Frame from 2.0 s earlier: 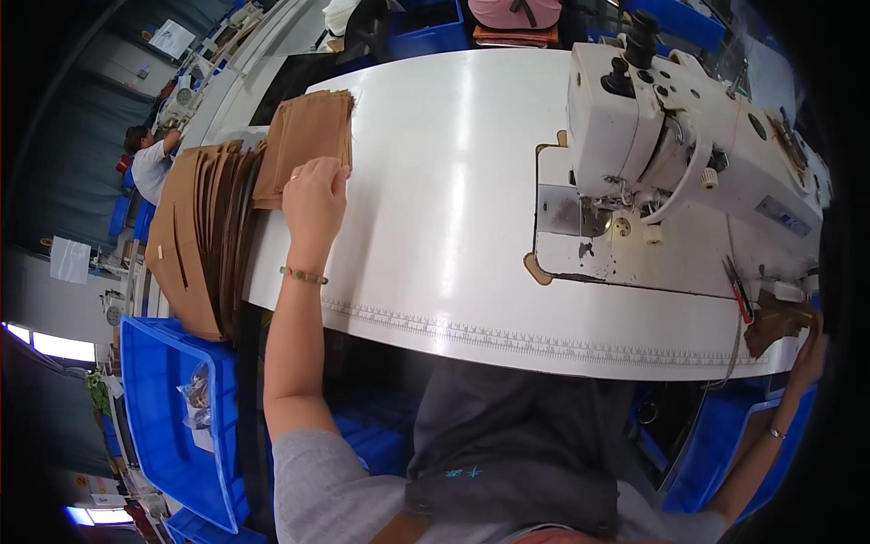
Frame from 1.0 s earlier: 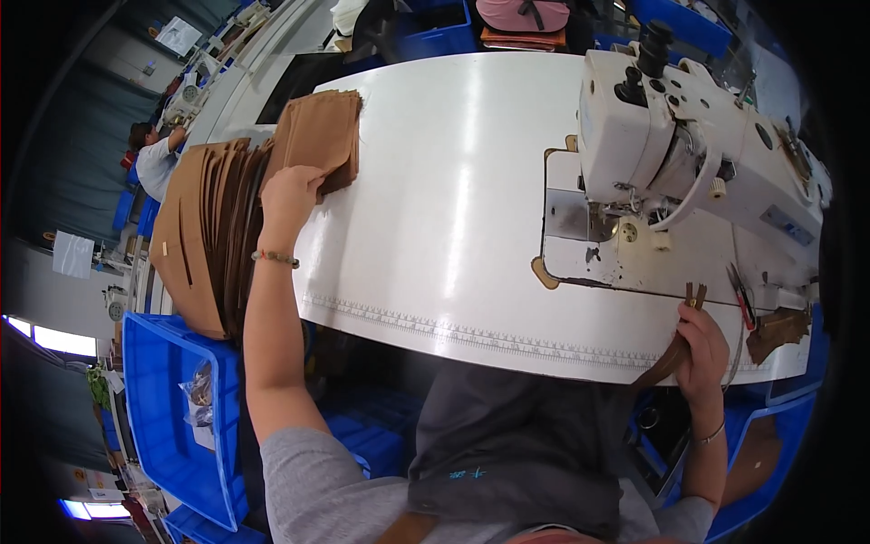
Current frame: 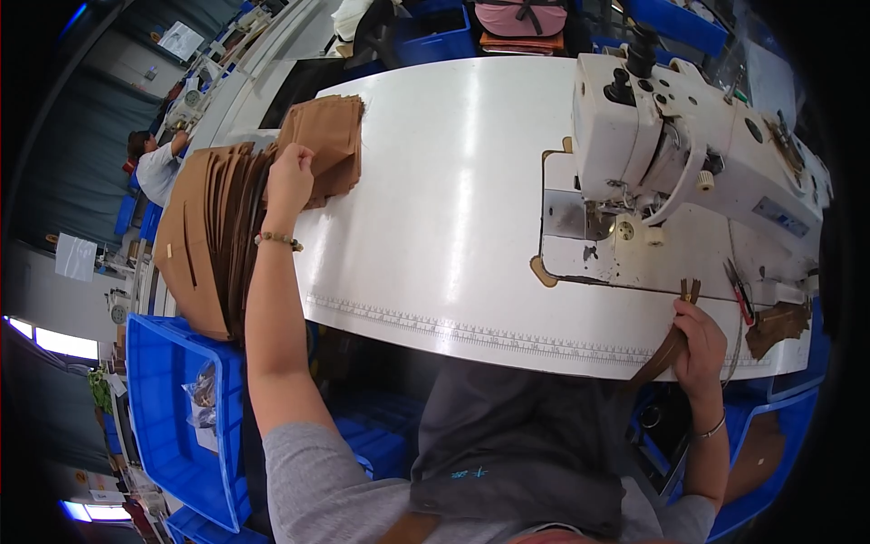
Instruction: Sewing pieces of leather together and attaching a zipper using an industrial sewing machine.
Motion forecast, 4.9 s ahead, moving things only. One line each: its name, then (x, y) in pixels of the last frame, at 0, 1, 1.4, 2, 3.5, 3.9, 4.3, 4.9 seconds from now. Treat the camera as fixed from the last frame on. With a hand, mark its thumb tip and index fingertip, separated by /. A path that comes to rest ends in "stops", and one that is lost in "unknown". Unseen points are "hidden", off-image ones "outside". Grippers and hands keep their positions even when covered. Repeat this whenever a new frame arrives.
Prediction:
brown rectangular fabric piece: (324, 139) (501, 302) (571, 331) (588, 312) stops
brown zipper with gold teeth: (672, 345) (554, 365) (603, 363) (628, 328) (629, 325) (617, 321) (612, 317) (609, 311)
left hand: (305, 155)/(305, 153) (437, 307)/(437, 293) (547, 405)/(536, 411) (568, 201)/(580, 187) (551, 243)/(549, 207) (565, 254)/(566, 237) (561, 281)/(582, 244) (568, 292)/(579, 246)
right hand: (681, 333)/(681, 320) (576, 350)/(560, 318) (611, 301)/(601, 272) (614, 274)/(590, 254) (622, 275)/(597, 254) (613, 282)/(597, 257) (598, 281)/(594, 252) (608, 278)/(596, 256)

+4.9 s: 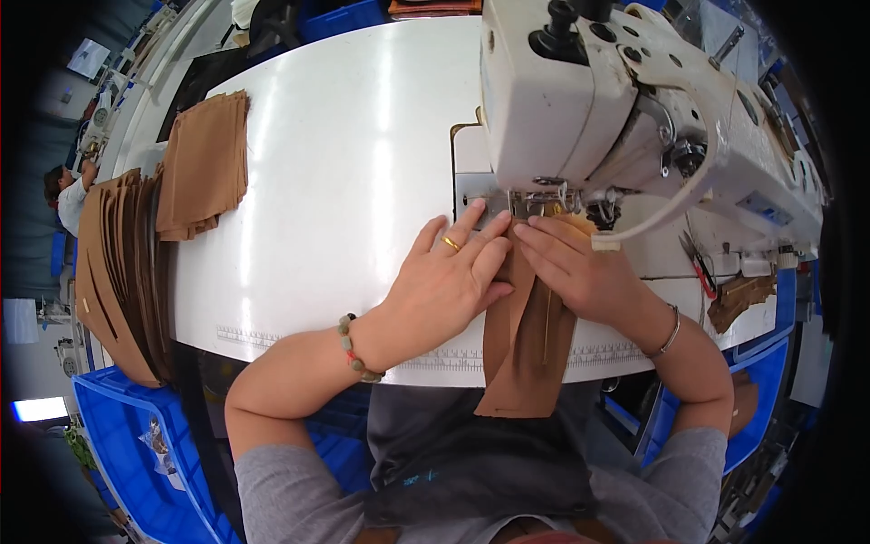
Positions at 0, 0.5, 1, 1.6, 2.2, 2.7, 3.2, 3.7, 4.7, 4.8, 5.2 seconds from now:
brown rectangular fabric piece: (525, 316) (526, 318) (544, 302) (541, 302) (541, 290) (542, 280) (545, 304) stops
brown zipper with gold teeth: (549, 305) (549, 307) (563, 296) (569, 326) (546, 371) (560, 335) (529, 308) (526, 304) stops
left hand: (498, 287)/(505, 236) (496, 223)/(492, 183) (511, 284)/(511, 219) (488, 384)/(506, 354) (494, 312)/(503, 266) (512, 304)/(509, 235) (500, 307)/(505, 233) (494, 307)/(510, 237) (490, 306)/(508, 242) (490, 306)/(508, 241) (496, 303)/(512, 226)
right hand: (544, 266)/(527, 243) (544, 268)/(522, 244) (557, 251)/(525, 227) (549, 283)/(522, 260) (537, 405)/(516, 375) (560, 318)/(555, 296) (527, 295)/(520, 276) (528, 289)/(523, 279) (533, 274)/(524, 246) (533, 273)/(525, 245) (531, 270)/(530, 239)

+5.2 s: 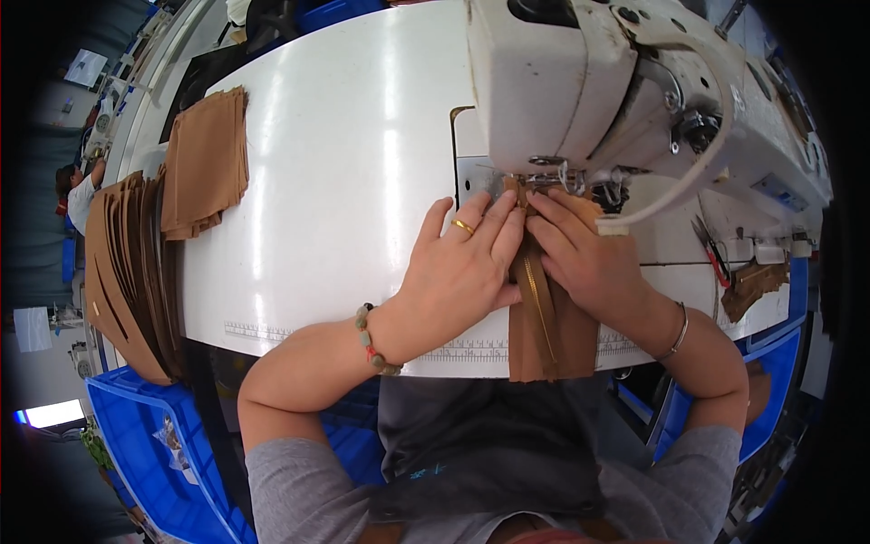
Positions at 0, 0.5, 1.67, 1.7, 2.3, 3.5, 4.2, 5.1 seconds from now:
brown rectangular fabric piece: (557, 288) (555, 291) (556, 295) (556, 290) (560, 288) (558, 285) (570, 276) (561, 288)
left hand: (504, 291)/(517, 212) (504, 291)/(519, 204) (509, 299)/(524, 212) (509, 299)/(524, 212) (512, 291)/(522, 205) (509, 305)/(535, 229) (508, 344)/(534, 303) (515, 371)/(535, 339)
right hand: (539, 256)/(537, 224) (542, 254)/(532, 215) (560, 259)/(543, 221) (559, 259)/(543, 220) (559, 251)/(542, 210) (556, 264)/(553, 229) (532, 379)/(532, 377) (529, 288)/(525, 221)

